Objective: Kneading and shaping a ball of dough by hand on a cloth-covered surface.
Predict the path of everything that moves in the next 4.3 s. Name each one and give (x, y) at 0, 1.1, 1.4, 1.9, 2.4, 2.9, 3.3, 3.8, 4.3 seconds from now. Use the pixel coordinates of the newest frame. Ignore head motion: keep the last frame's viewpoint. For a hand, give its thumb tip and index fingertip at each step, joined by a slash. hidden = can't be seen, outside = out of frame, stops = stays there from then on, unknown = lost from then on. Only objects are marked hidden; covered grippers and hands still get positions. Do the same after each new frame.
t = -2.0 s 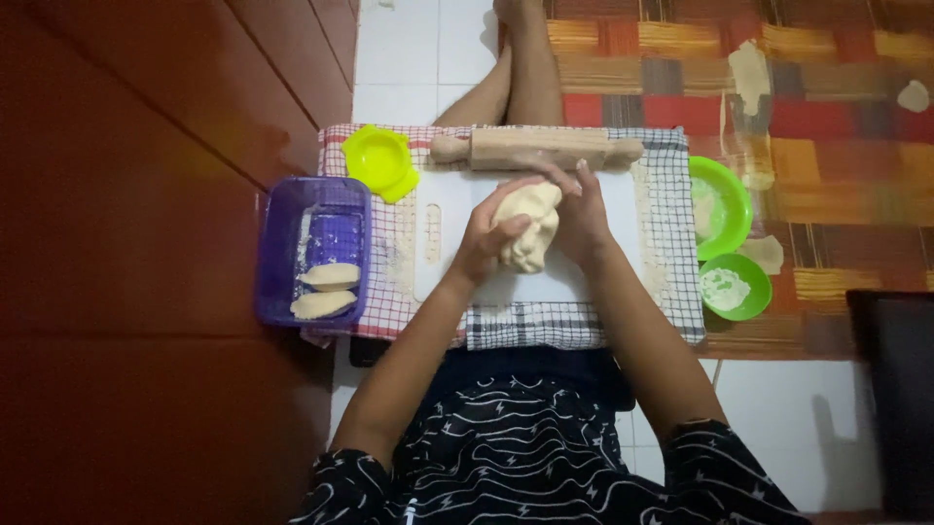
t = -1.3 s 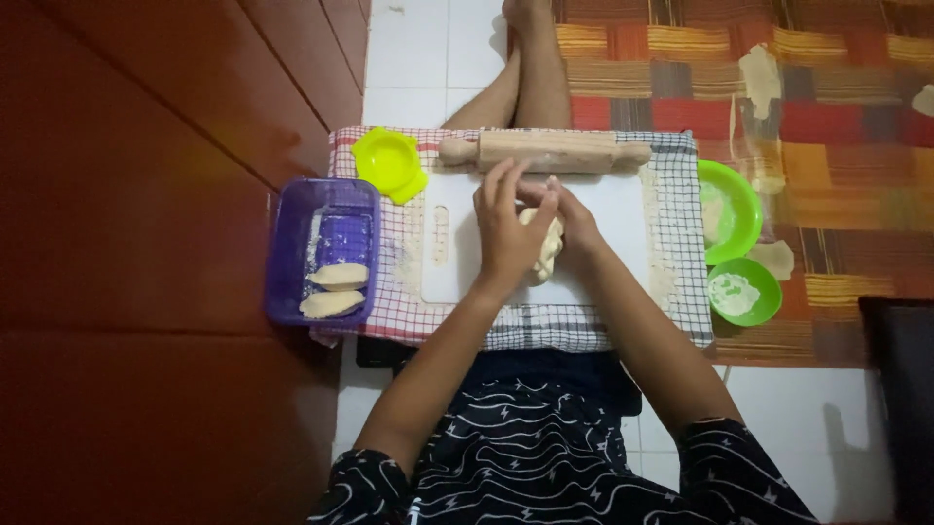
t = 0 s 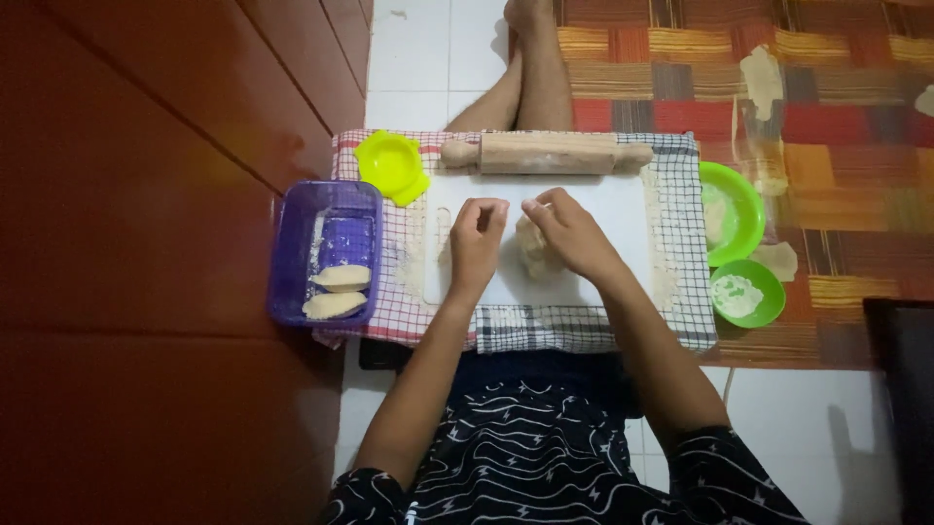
ball of pale dough: (540, 242) (555, 229) stops
left hand: (504, 206)/(506, 208) (516, 265)/(474, 226) (503, 252)/(460, 218) (503, 230)/(493, 194) (482, 230)/(438, 205) (477, 257)/(427, 230) (494, 302)/(449, 252) (488, 317)/(446, 269) (450, 308)/(429, 265)
right hand: (524, 204)/(532, 205) (551, 194)/(551, 162) (557, 174)/(548, 163) (578, 160)/(567, 165) (579, 158)/(571, 157) stops

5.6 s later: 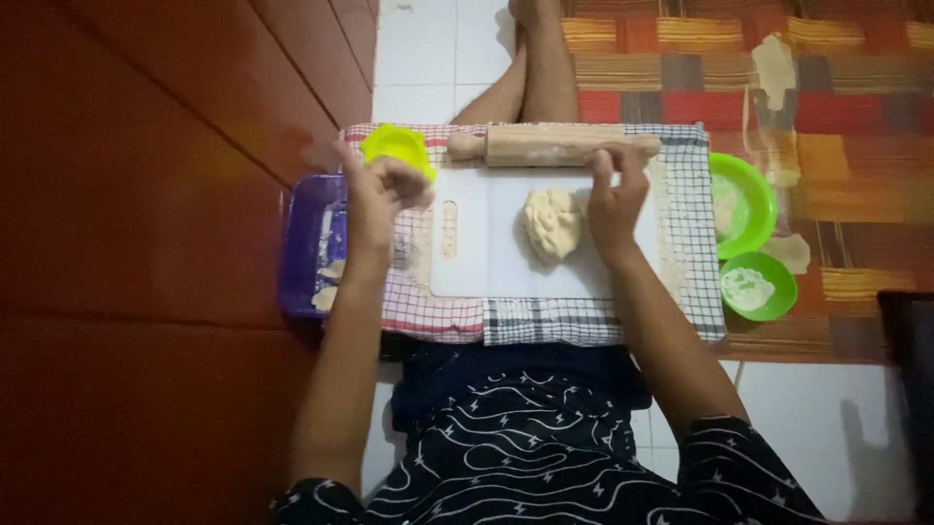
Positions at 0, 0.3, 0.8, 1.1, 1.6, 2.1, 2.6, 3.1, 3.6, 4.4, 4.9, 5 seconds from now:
left hand: (328, 153)/(415, 177) (324, 184)/(399, 148) (443, 233)/(455, 188) (437, 229)/(435, 189) (448, 239)/(438, 194) (460, 270)/(460, 220) (460, 262)/(461, 206) (457, 252)/(453, 206) (415, 190)/(412, 157) (452, 213)/(447, 173) (454, 210)/(433, 178) (471, 229)/(450, 191)
right hand: (602, 150)/(593, 151) (472, 227)/(478, 166) (441, 162)/(449, 131) (447, 159)/(445, 129) (445, 173)/(450, 141) (431, 199)/(432, 153) (458, 166)/(453, 145) (445, 172)/(434, 160) (447, 209)/(432, 183) (464, 182)/(439, 163) (464, 194)/(444, 170) (471, 186)/(447, 164)

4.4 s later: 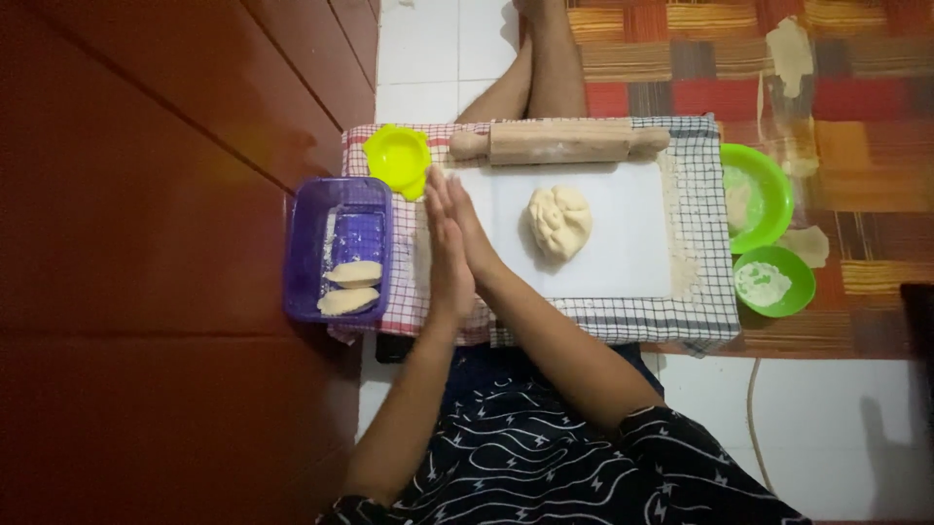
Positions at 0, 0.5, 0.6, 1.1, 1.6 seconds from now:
left hand: (447, 218)/(442, 177) (452, 214)/(431, 181) (467, 233)/(447, 195) (462, 221)/(427, 204) (440, 193)/(416, 168)
right hand: (460, 186)/(435, 167) (459, 198)/(440, 174) (467, 189)/(444, 168) (518, 167)/(462, 132) (453, 197)/(432, 171)

